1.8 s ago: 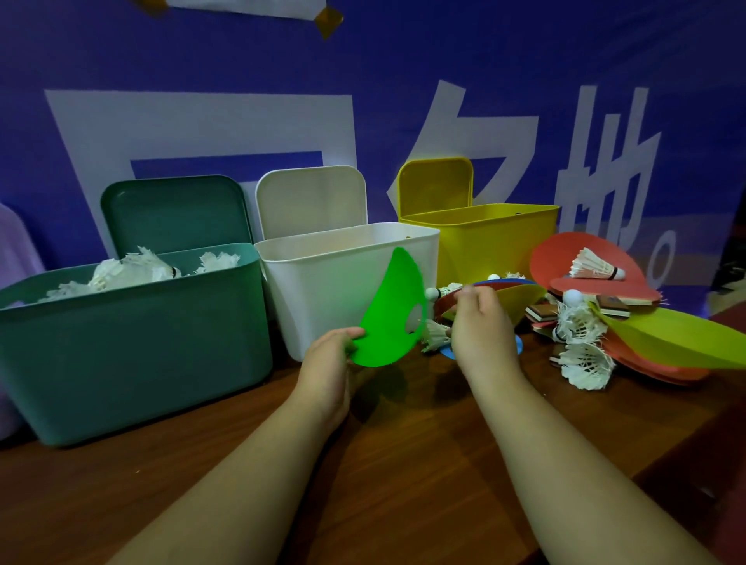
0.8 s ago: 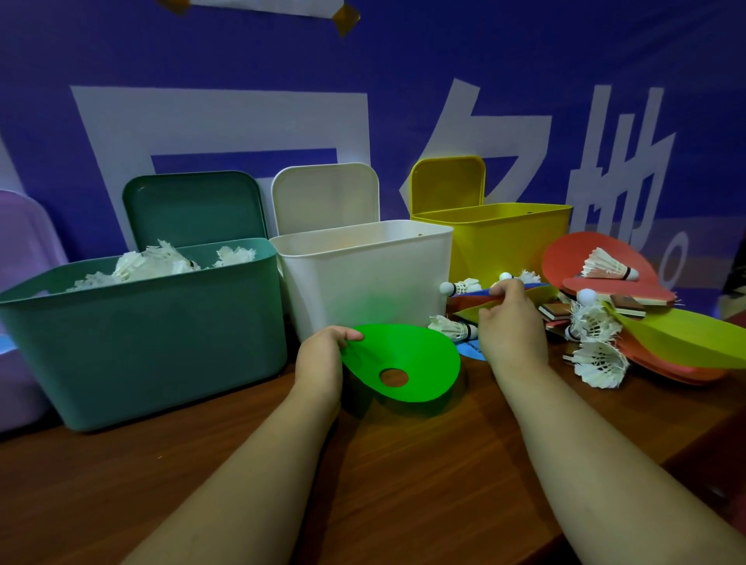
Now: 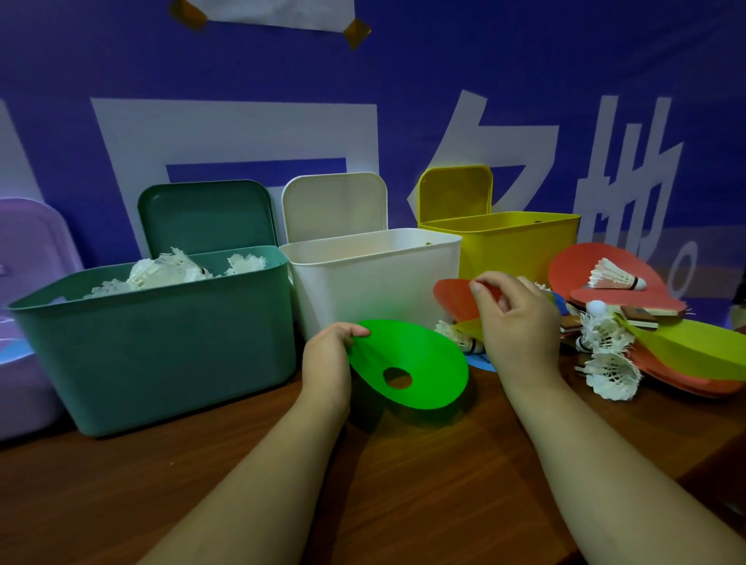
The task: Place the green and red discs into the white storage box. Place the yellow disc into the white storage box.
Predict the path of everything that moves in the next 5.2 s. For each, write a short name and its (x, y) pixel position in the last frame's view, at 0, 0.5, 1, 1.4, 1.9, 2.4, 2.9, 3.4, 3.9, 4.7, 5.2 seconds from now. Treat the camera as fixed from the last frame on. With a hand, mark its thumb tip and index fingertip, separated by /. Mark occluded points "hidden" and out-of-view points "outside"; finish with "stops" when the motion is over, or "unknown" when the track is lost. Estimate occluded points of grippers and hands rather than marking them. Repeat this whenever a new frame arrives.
green cone disc: (407, 363) (374, 267) (347, 248) (340, 259) (333, 261) stops
red cone disc: (464, 298) (481, 232) (478, 237) (431, 223) hidden hidden hidden hidden hidden hidden hidden
yellow cone disc: (471, 332) (471, 332) (471, 332) (471, 332) (471, 332) (471, 332) (471, 332) (479, 335) (468, 298) (348, 271) (335, 185)
white feather shuttlecock: (459, 338) (459, 338) (459, 338) (459, 338) (459, 338) (459, 338) (454, 343) (451, 340) (442, 331) (190, 242) (172, 258)
left hand: (360, 344)/(362, 351) (321, 262)/(335, 245) (348, 266)/(344, 256) (347, 277)/(341, 257) (344, 277)/(341, 262) (451, 346)/(455, 309) (465, 339)/(465, 330) (428, 368)/(453, 357) (427, 323)/(436, 315) (216, 268)/(207, 254) (215, 320)/(206, 268)
right hand: (479, 285)/(477, 283) (489, 274)/(499, 275) (480, 278)/(491, 280) (450, 255)/(456, 259) (445, 254)/(429, 249) (506, 293)/(491, 294) (510, 293)/(491, 296) (460, 350)/(471, 336) (480, 285)/(477, 281) (408, 287)/(400, 271) (363, 231)/(358, 214)

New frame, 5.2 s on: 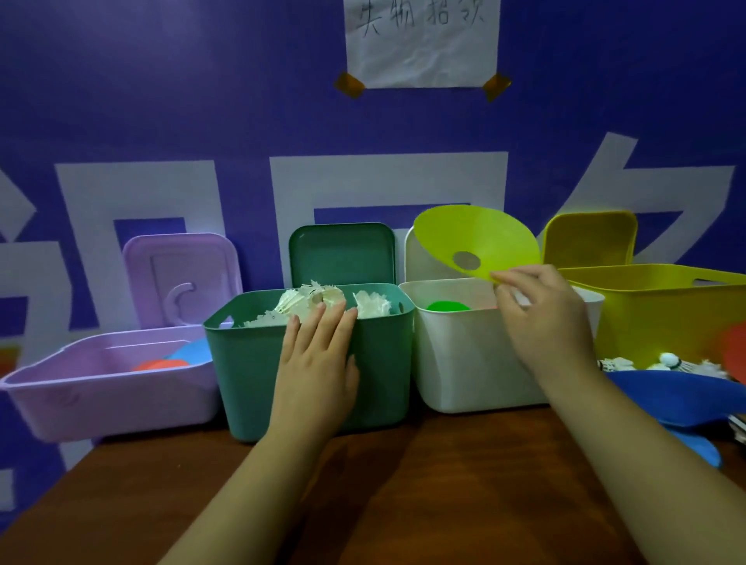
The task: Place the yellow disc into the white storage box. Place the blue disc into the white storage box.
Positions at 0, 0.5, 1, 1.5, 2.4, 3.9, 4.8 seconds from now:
white feather shuttlecock: (323, 297) (324, 296) (348, 259) hidden hidden hidden hidden
blue cone disc: (678, 393) (678, 393) (678, 393) (678, 393) (665, 393) (721, 314) (715, 326)
left hand: (350, 357)/(349, 309) (369, 320)/(352, 298) (367, 272)/(358, 263) (408, 289)/(419, 286) (633, 455)/(629, 439) (646, 424)/(631, 353) (608, 406)/(625, 402)
right hand: (501, 287)/(496, 270) (494, 364)/(479, 357) (500, 357)/(487, 356) (515, 347)/(499, 344) (687, 420)/(694, 363) outside outside

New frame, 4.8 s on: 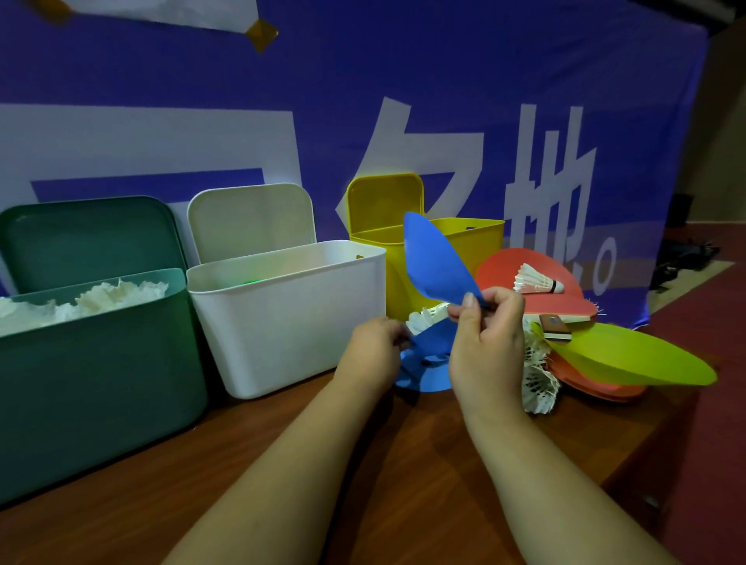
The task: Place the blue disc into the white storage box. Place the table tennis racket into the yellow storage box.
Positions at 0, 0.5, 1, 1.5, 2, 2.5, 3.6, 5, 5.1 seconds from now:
blue cone disc: (439, 261) (431, 261) (380, 235) (330, 215) (315, 224) (330, 255) stops
blue cone disc: (432, 338) (361, 310) (310, 191) hidden hidden hidden hidden hidden hidden
yellow cone disc: (629, 355) (629, 355) (629, 355) (629, 355) (629, 355) (629, 355) (629, 355) (627, 379) (602, 349)
red table tennis racket: (557, 305) (557, 305) (557, 305) (557, 305) (557, 305) (557, 305) (524, 308) (510, 271) (505, 262)
left hand: (394, 348)/(407, 342) (329, 246)/(347, 248) (246, 167)/(261, 163) (255, 289)/(257, 295) (282, 280)/(266, 291) (293, 248)/(298, 255) (488, 342)/(490, 328) (574, 375)/(572, 356) (573, 356)/(560, 337)
right hand: (474, 296)/(479, 295) (467, 297)/(471, 297) (419, 268)/(422, 272) (363, 244)/(366, 249) (342, 269)/(338, 255) (370, 290)/(361, 277) (539, 335)/(549, 315) (587, 256)/(565, 251) (593, 246)/(569, 242)

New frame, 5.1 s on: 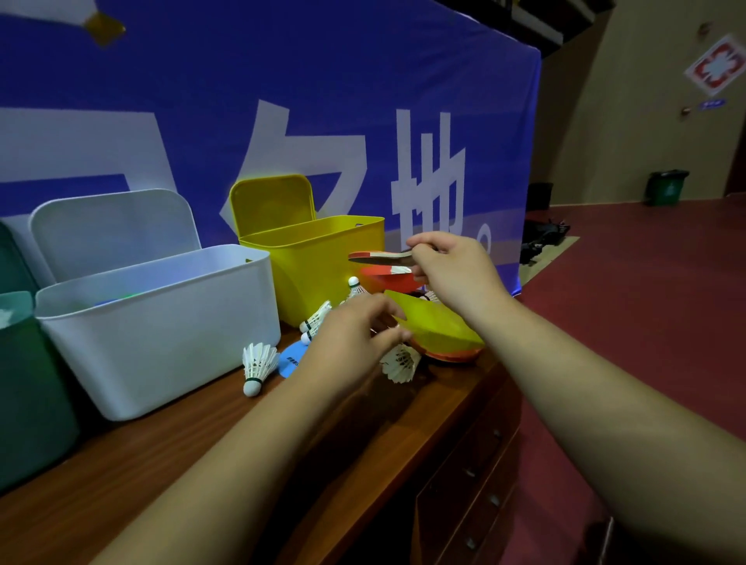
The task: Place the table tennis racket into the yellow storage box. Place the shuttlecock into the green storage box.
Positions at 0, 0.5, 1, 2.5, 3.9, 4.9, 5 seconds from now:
yellow cone disc: (434, 324) (311, 230) (176, 285) hidden hidden hidden hidden
red table tennis racket: (380, 256) (319, 207) (270, 219) hidden hidden hidden hidden
white feather shuttlecock: (258, 367) (258, 367) (258, 367) (258, 367) (6, 381) outside outside
white feather shuttlecock: (380, 321) (380, 321) (380, 321) (380, 321) (156, 383) hidden hidden
left hand: (410, 332)/(402, 319) (253, 230)/(240, 222) (177, 284)/(171, 258) (246, 309)/(256, 291) (27, 361)/(24, 350) outside outside
right hand: (421, 244)/(407, 241) (383, 219)/(367, 206) (320, 221)/(309, 210) (308, 259)/(290, 263) (173, 376)/(156, 359) outside (14, 380)/outside

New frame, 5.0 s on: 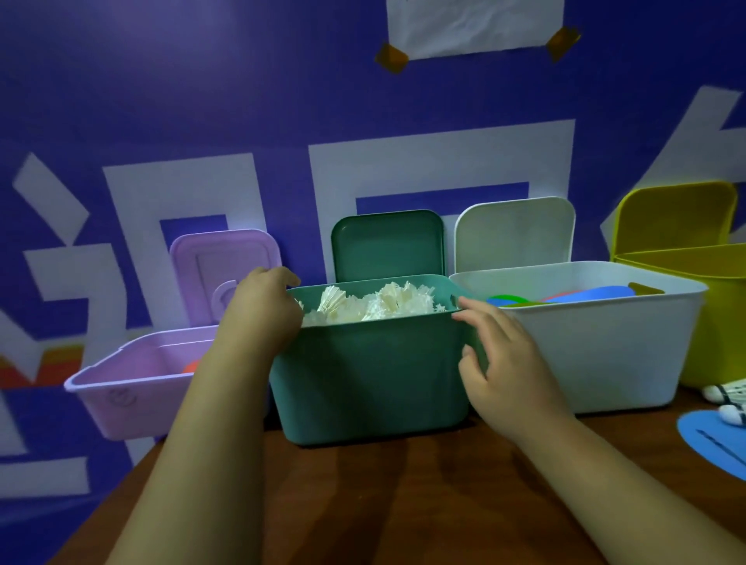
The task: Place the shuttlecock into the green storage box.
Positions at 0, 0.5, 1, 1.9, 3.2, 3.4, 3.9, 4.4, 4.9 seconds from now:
white feather shuttlecock: (295, 304) (289, 310) (282, 317) stops
white feather shuttlecock: hidden hidden hidden hidden (472, 321) (363, 275) (343, 302) stops
white feather shuttlecock: outside outside outside outside (576, 349) (501, 279) hidden hidden hidden
left hand: (278, 302)/(289, 280) (317, 290)/(326, 296) (423, 315)/(432, 314) outside (482, 339)/(477, 339) (351, 301)/(353, 298) (327, 357)/(319, 302) (346, 365)/(351, 306) (419, 410)/(417, 357)
right hand: (471, 354)/(456, 320) (470, 364)/(456, 331) (481, 352)/(472, 321) outside (590, 371)/(586, 321) (515, 310)/(525, 256) (472, 355)/(469, 305) (486, 368)/(483, 329) (495, 364)/(487, 338)

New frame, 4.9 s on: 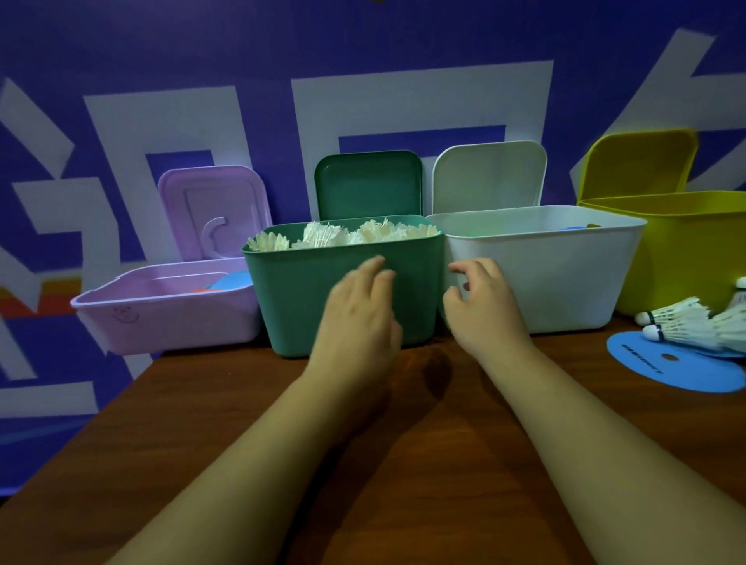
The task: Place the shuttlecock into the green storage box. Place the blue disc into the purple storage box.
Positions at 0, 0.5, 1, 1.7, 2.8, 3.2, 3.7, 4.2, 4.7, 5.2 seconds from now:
flat light blue disc: (674, 360) (674, 360) (674, 360) (674, 360) (656, 357) (648, 400) (665, 405) (626, 385) (601, 379) (429, 354)
white feather shuttlecock: (680, 332) (680, 332) (680, 332) (680, 332) (680, 332) (680, 332) (642, 331) (649, 334) (628, 346) (501, 297)
left hand: (386, 318)/(386, 275) (578, 362)/(566, 344) (649, 383)/(624, 345) (652, 389)/(671, 380) (639, 380)/(614, 360) (612, 369)/(610, 352) (620, 371)/(600, 333) (567, 353)/(579, 335) (542, 354)/(559, 341) (396, 338)/(402, 325)
right hand: (454, 283)/(450, 262) (702, 348)/(683, 345) (696, 387)/(697, 377) (719, 393)/(693, 377) (646, 368)/(675, 360) (652, 380)/(666, 397) (660, 340)/(682, 313) (661, 333)/(685, 348) (654, 349)/(653, 351) (521, 302)/(524, 318)

